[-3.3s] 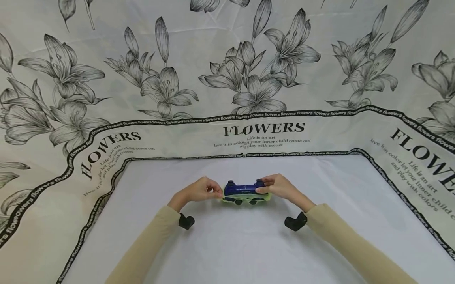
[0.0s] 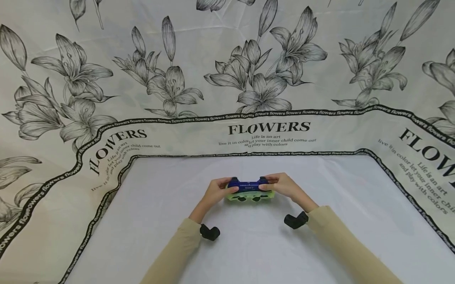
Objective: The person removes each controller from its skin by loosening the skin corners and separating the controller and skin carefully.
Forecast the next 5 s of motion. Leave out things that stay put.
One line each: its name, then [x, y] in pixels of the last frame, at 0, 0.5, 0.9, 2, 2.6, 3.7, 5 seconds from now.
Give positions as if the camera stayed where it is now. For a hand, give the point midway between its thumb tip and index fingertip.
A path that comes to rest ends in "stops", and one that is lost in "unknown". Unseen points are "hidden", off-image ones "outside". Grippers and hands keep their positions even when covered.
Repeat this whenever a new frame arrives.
right hand: [268, 181] [269, 180] [272, 180] [268, 189] [267, 191] [265, 190] [268, 198]

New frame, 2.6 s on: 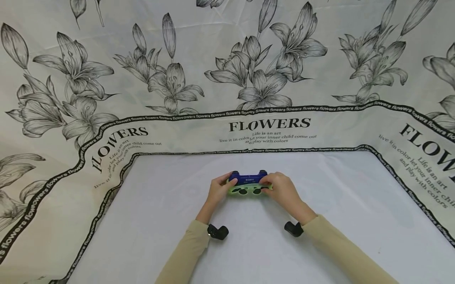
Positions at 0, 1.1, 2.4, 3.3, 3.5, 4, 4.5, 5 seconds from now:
right hand: [267, 187] [266, 187] [268, 194] [269, 195] [268, 195] [269, 196] [263, 192] [253, 191]

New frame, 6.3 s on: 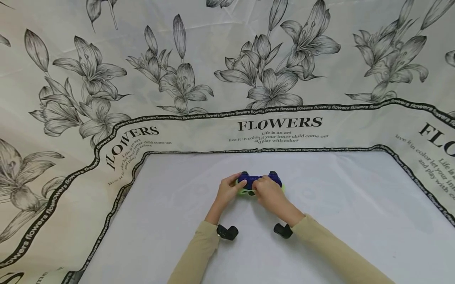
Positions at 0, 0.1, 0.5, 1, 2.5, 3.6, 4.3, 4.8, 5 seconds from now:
light green silicone controller skin: [252, 192] [251, 192] [251, 193] [251, 195] [251, 195] [259, 196] stops
left hand: [251, 176] [250, 176] [251, 176] [251, 176] [250, 176] [247, 182] [246, 185] stops
right hand: [262, 190] [261, 190] [260, 192] [260, 195] [262, 196] [287, 176] [290, 188] stops

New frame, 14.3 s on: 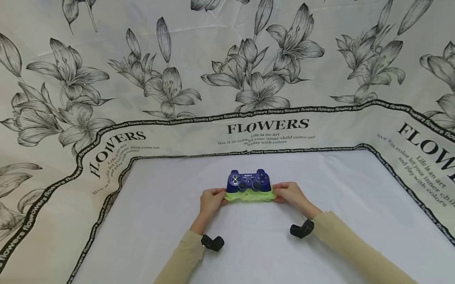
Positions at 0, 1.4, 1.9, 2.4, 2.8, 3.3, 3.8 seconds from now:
light green silicone controller skin: [250, 196] [248, 195] [248, 194] [247, 191] [247, 188] [249, 186] [249, 190]

